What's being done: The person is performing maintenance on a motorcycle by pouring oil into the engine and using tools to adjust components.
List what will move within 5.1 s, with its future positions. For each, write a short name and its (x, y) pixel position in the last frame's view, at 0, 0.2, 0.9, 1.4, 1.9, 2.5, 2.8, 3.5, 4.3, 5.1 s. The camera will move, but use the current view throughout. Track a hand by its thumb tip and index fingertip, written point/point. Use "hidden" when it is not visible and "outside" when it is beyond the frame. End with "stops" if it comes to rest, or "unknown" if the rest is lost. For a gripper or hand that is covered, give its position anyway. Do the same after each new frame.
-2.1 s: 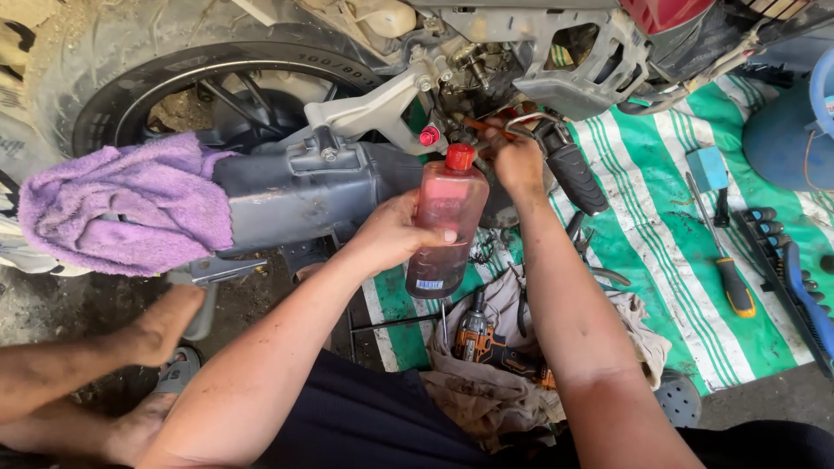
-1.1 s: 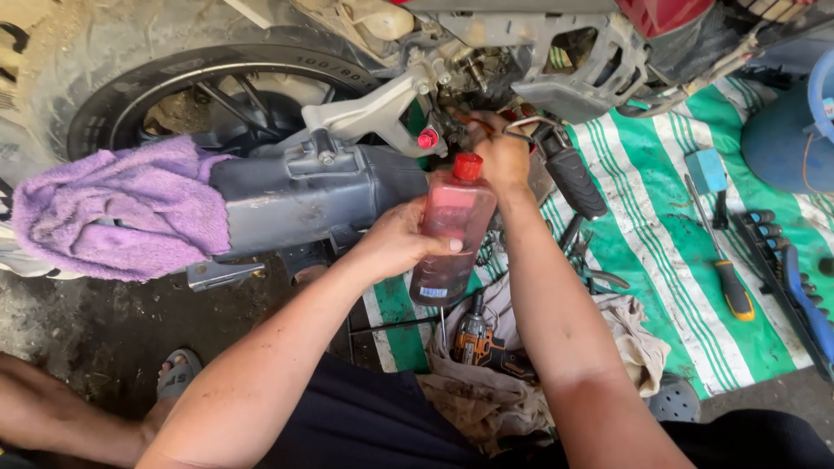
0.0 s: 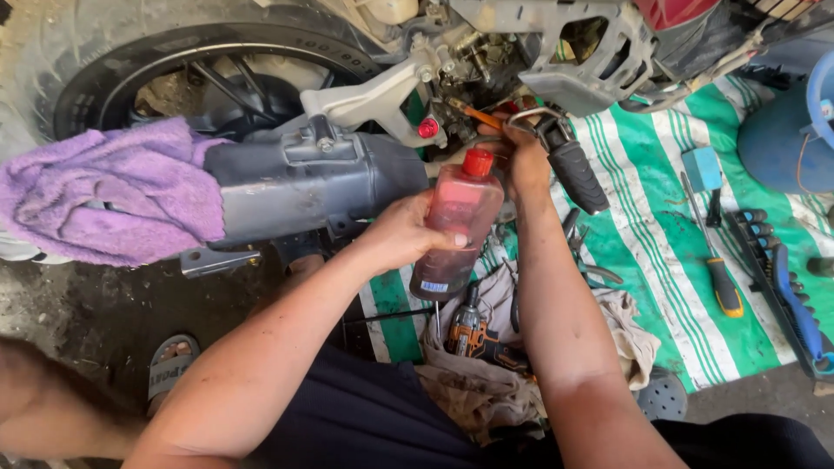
translucent plastic bottle with red cap: (456, 227) (457, 228) (459, 230) (460, 233) (457, 231) (460, 234) (459, 235) (464, 176) (456, 191) (446, 199)
orange-handled brush: (477, 115) (482, 112) (481, 108) (471, 106) (475, 118) (474, 110) (479, 117) (511, 137) (510, 135) (511, 98)
left hand: (471, 249)/(461, 216) (469, 250)/(460, 218) (472, 250)/(463, 218) (473, 249)/(463, 218) (471, 250)/(462, 220) (475, 251)/(464, 220) (473, 254)/(464, 224) (470, 145)/(465, 155) (473, 178)/(466, 181) (460, 205)/(452, 192)
right hand: (506, 124)/(494, 114) (510, 124)/(497, 113) (509, 117)/(497, 107) (478, 120)/(478, 103) (481, 120)/(479, 110) (476, 126)/(474, 114) (475, 128)/(474, 117) (498, 139)/(507, 128) (493, 126)/(494, 115) (501, 113)/(509, 94)

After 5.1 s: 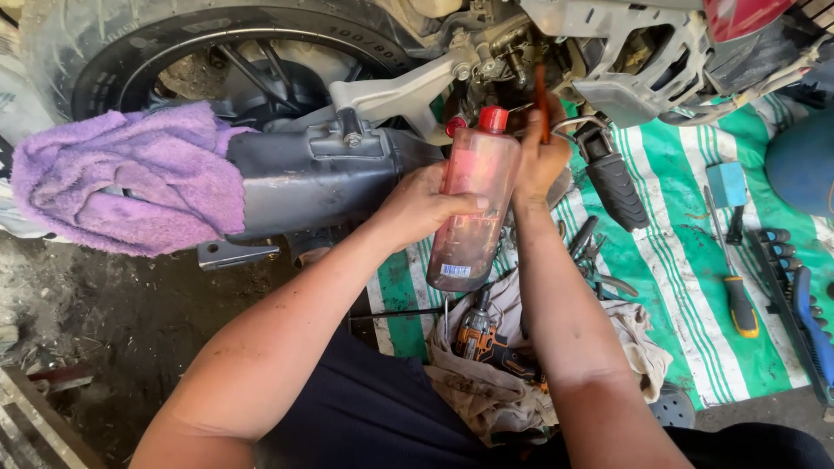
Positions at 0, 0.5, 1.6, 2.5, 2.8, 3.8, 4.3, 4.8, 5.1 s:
translucent plastic bottle with red cap: (473, 203) (475, 207) (477, 222) (475, 222) (477, 218) (473, 230) (473, 229) (472, 224) (466, 227)
orange-handled brush: (542, 102) (541, 95) (570, 79) (565, 96) (533, 98) (501, 118) stops
left hand: (488, 211)/(478, 195) (495, 216)/(483, 199) (491, 226)/(488, 208) (490, 235)/(477, 211) (493, 236)/(481, 210) (490, 245)/(478, 214) (489, 246)/(475, 215) (487, 245)/(476, 210) (479, 248)/(469, 213)
right hand: (530, 116)/(540, 97) (536, 112)/(538, 97) (570, 100)/(579, 81) (557, 116)/(569, 103) (535, 121)/(544, 110) (501, 125)/(504, 116) (507, 133)/(513, 125) (499, 135)/(504, 126) (480, 135)/(503, 107)

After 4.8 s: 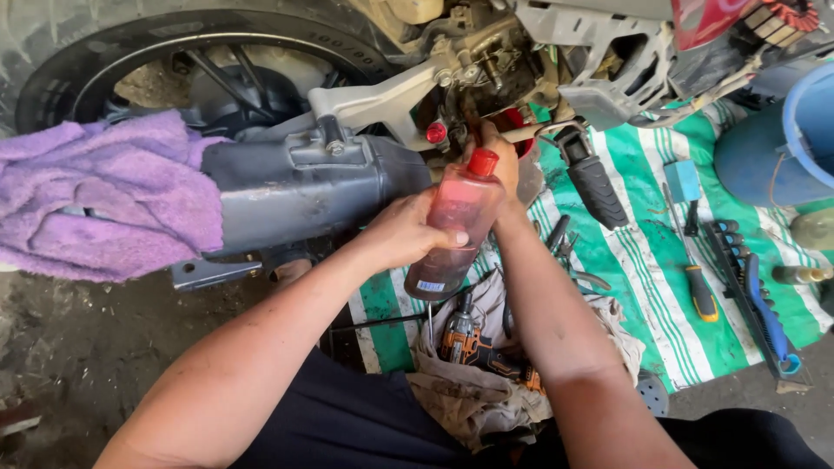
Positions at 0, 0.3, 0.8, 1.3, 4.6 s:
translucent plastic bottle with red cap: (453, 228) (448, 231) (439, 228) (445, 234) (494, 166)
orange-handled brush: (472, 124) (472, 127) (467, 141) (499, 134) hidden
left hand: (470, 248)/(456, 214) (463, 251)/(450, 217) (453, 250)/(442, 221) (455, 251)/(440, 219) unknown
right hand: (471, 139)/(476, 130) (452, 139)/(473, 111) (468, 145)/(472, 134) (499, 136)/(499, 128) (478, 124)/(494, 130)

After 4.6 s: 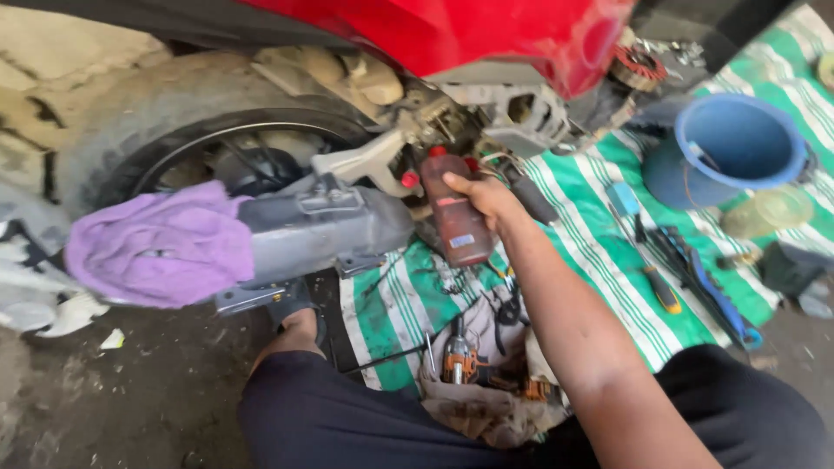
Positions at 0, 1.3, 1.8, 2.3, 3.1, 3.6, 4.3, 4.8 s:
translucent plastic bottle with red cap: (455, 208) (458, 219) (450, 211) (456, 201) (446, 193) (441, 239) (449, 221) (447, 247)
orange-handled brush: hidden hidden hidden hidden hidden (467, 211) (490, 222) (493, 219)
right hand: (435, 178)/(451, 181) (450, 184)/(454, 194) (447, 178)/(441, 193) (460, 171)/(457, 185) (451, 160)/(439, 180) (435, 221)/(448, 202) (473, 224)/(477, 223) (474, 217)/(475, 215)

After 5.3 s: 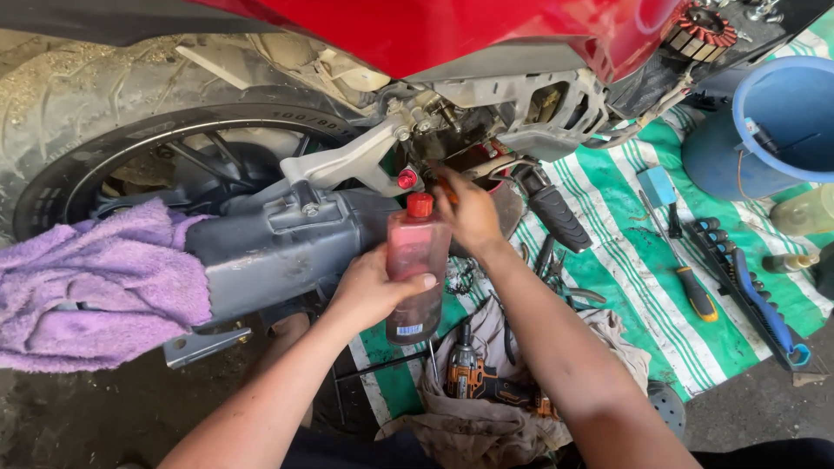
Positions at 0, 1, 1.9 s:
translucent plastic bottle with red cap: (416, 271) (410, 260) (436, 247)
orange-handled brush: (444, 186) (455, 168) (492, 167)
left hand: (438, 285)/(415, 262) (430, 274)/(413, 256) (456, 226)/(456, 229)
right hand: (436, 189)/(438, 170) (445, 182)/(454, 173) (498, 165)/(499, 172)

